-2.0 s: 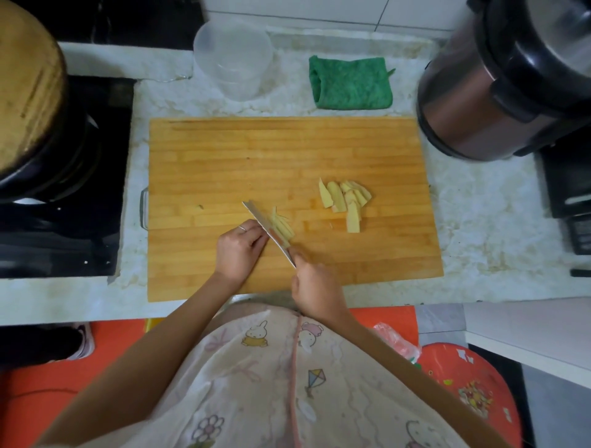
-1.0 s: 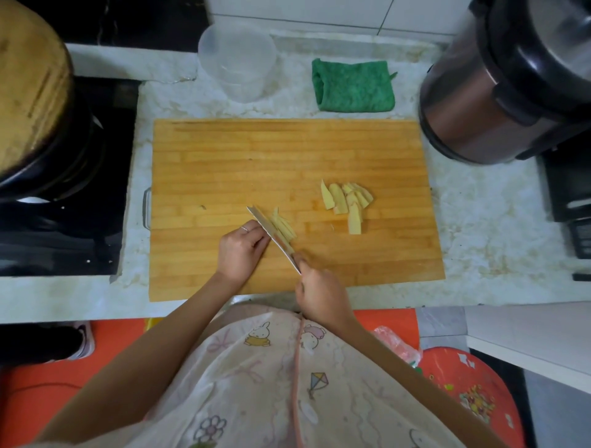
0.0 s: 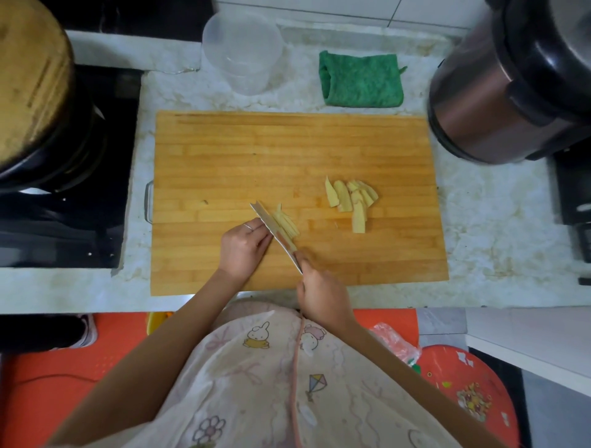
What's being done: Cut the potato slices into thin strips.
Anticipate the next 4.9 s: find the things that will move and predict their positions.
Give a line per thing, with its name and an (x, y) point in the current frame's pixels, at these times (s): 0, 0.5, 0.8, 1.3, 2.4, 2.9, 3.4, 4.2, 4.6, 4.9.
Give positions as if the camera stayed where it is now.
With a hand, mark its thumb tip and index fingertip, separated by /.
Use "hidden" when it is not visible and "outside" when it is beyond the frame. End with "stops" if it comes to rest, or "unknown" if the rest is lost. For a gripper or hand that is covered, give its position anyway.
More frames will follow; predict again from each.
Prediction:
patterned kitchen knife with green handle: (278, 237) (271, 225) (285, 217) (309, 219) (313, 217) (315, 222) (308, 229) (306, 230) (304, 226) (294, 244)
left hand: (269, 226)/(269, 230) (269, 225)/(268, 231) (271, 228)/(273, 231) (277, 241)/(272, 226) (285, 239)/(288, 240) (281, 239)/(300, 239) (278, 243)/(278, 238) (266, 247)/(271, 247) (278, 261)/(283, 246) (282, 262)/(285, 244)
right hand: (302, 276)/(293, 245) (295, 260)/(288, 231) (304, 255)/(298, 248) (324, 256)/(316, 244) (332, 253)/(322, 244) (336, 256)/(326, 253) (332, 260)/(325, 264) (335, 258)/(338, 267) (332, 252)/(327, 257) (321, 258)/(304, 248)

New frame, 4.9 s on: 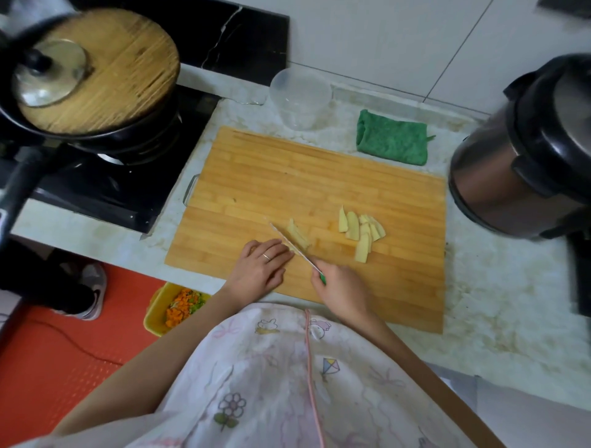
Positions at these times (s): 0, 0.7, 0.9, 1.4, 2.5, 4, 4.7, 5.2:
patterned kitchen knife with green handle: (296, 248) (289, 250) (285, 249) (290, 254) (305, 222) (329, 243) (329, 247) (369, 210)
narrow potato sliver: (291, 247) hidden hidden hidden hidden (269, 254) stops
left hand: (282, 265)/(290, 252) (280, 263)/(289, 250) (278, 263)/(289, 249) (281, 262)/(288, 252) (289, 266)/(291, 246) (309, 215)/(317, 208) (299, 216)/(314, 213) (285, 228)/(314, 219)
right hand: (316, 266)/(304, 255) (317, 268)/(305, 251) (315, 267)/(302, 250) (322, 272)/(307, 256) (326, 247)/(324, 259) (387, 278)/(379, 258) (375, 262)/(371, 261) (376, 247)/(382, 251)

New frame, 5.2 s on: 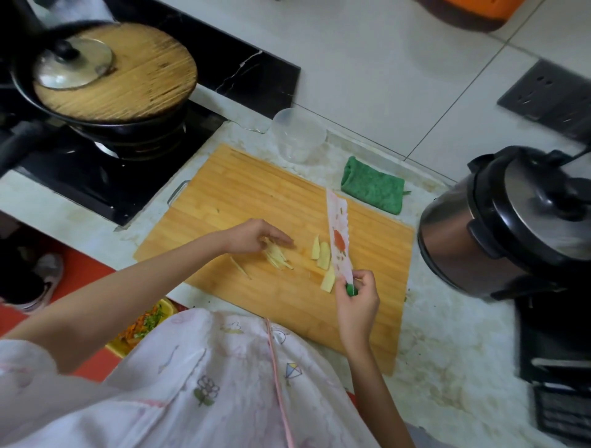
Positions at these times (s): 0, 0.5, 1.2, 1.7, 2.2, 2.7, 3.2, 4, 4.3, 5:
patterned kitchen knife with green handle: (340, 240) (277, 250) (266, 257) (262, 258) stops
narrow potato sliver: (239, 267) (249, 266) (258, 267) hidden hidden hidden hidden hidden hidden hidden
left hand: (260, 244)/(289, 241) (242, 264)/(247, 262) (244, 267)/(253, 261) (243, 268)/(252, 262) (241, 273)/(252, 262) (241, 271)/(252, 262) (241, 271)/(252, 262) (244, 271)/(253, 263) (245, 271)/(253, 262) (241, 268)/(249, 257)
right hand: (341, 276)/(345, 280) (288, 285)/(290, 285) (273, 283)/(273, 270) (279, 280)/(276, 263) (276, 283)/(273, 267) stops

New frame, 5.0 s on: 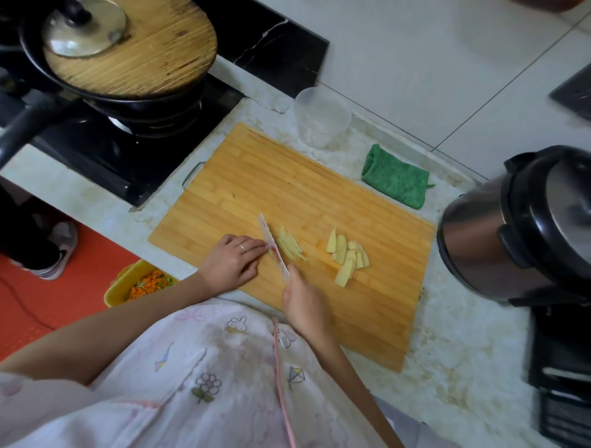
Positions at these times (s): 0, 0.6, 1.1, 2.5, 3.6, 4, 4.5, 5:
patterned kitchen knife with green handle: (275, 248) (334, 232) (326, 263) (384, 232) (384, 250) (389, 259) (382, 256) (393, 263)
bunch of thin potato strips: (290, 244) (290, 244) (290, 244) (293, 248) (289, 212) (287, 201) stops
thick oblong potato slice: (340, 248) (340, 248) (340, 248) (340, 248) (340, 248) (340, 248) (335, 257) (360, 233)
left hand: (256, 259)/(264, 248) (268, 245)/(269, 246) (267, 208)/(273, 209) (285, 258)/(310, 238) (304, 220)/(327, 208) (331, 238)/(346, 241) (327, 256)/(340, 247) (348, 229)/(360, 229)
right hand: (292, 281)/(288, 263) (340, 273)/(338, 252) (352, 308)/(348, 271) (382, 279)/(397, 257) (377, 296)/(387, 272) (381, 304)/(392, 280) (375, 302)/(384, 280) (378, 306)/(389, 285)

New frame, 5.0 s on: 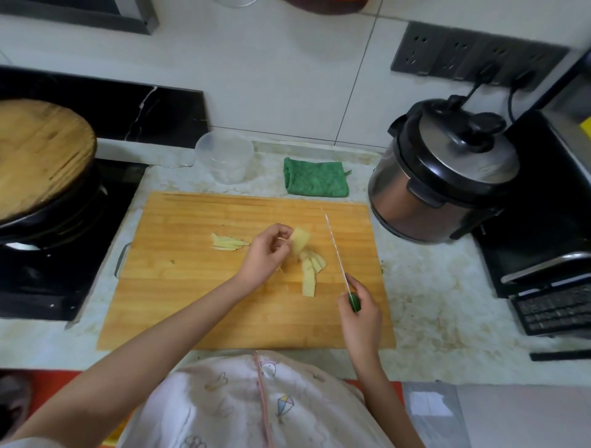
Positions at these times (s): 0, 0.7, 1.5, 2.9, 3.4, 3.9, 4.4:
patterned kitchen knife with green handle: (338, 253) (326, 234) (263, 270) (259, 264) (258, 265) (255, 262) (254, 261)
thick oblong potato slice: (297, 241) (299, 209) (259, 286) stops
left hand: (286, 242)/(295, 237) (293, 218)/(300, 201) (254, 284)/(251, 283) (255, 276)/(251, 270) stops
right hand: (343, 297)/(343, 274) (330, 278)/(331, 260) (268, 304)/(263, 299) (273, 298)/(270, 291) (274, 300)/(274, 301) (270, 297)/(269, 292) (269, 295)/(268, 290)

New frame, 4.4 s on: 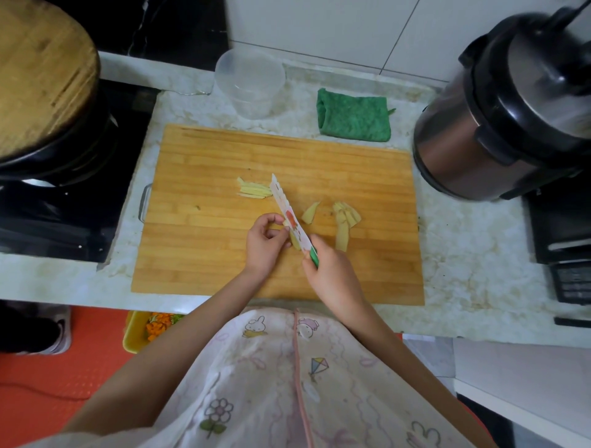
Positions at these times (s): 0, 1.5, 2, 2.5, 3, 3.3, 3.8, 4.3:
patterned kitchen knife with green handle: (290, 215) (290, 213) (295, 221) (300, 228) (328, 214) (340, 217) (357, 218) (334, 226)
thick oblong potato slice: (294, 237) (295, 238) (296, 239) (296, 239) (312, 222) (311, 219) (308, 222) (299, 223)
left hand: (285, 229)/(282, 223) (286, 229)/(283, 224) (286, 229)/(284, 223) (286, 229)/(284, 222) (278, 231)/(275, 221) (317, 234)/(301, 204) (303, 225)/(306, 214) (290, 223)/(286, 225)
right hand: (306, 253)/(304, 247) (306, 252)/(303, 238) (314, 261)/(310, 248) (316, 268)/(314, 256) (337, 254)/(332, 239) (346, 258)/(342, 243) (359, 260)/(354, 245) (340, 265)/(336, 251)

